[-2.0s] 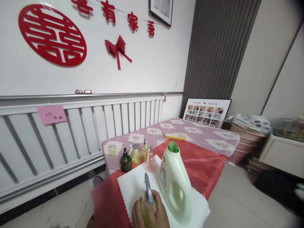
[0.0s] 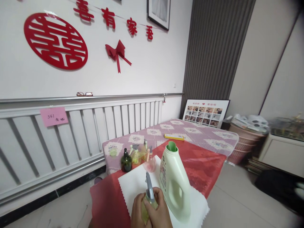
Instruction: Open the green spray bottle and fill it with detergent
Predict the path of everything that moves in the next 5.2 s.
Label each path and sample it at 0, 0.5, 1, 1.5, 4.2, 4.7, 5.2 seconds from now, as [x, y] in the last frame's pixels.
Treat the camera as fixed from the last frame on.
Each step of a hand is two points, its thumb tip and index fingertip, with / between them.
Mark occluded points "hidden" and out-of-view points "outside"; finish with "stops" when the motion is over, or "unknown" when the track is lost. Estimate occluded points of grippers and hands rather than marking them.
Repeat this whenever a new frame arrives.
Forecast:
grey trigger spray head: [150, 186] [149, 187] [148, 188] [148, 189] [128, 186] stops
right hand: [146, 199]/[149, 193] [147, 198]/[148, 188] [147, 198]/[149, 186] [147, 198]/[148, 185] [134, 185]/[134, 180] [160, 196]/[158, 193] [183, 192]/[188, 188]

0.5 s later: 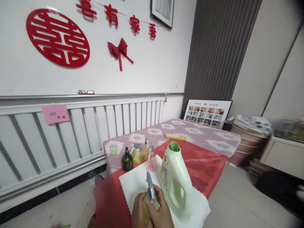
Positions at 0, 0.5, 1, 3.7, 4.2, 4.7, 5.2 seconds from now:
translucent yellow-green bottle: [149, 209] [149, 209] [149, 209] hidden hidden hidden [151, 195]
grey trigger spray head: [151, 187] [150, 188] [149, 189] [129, 184] stops
right hand: [148, 197]/[150, 187] [149, 197]/[151, 186] [148, 197]/[150, 184] [135, 184]/[135, 179] [161, 195]/[159, 193] [185, 193]/[190, 188] [181, 189]/[182, 188]

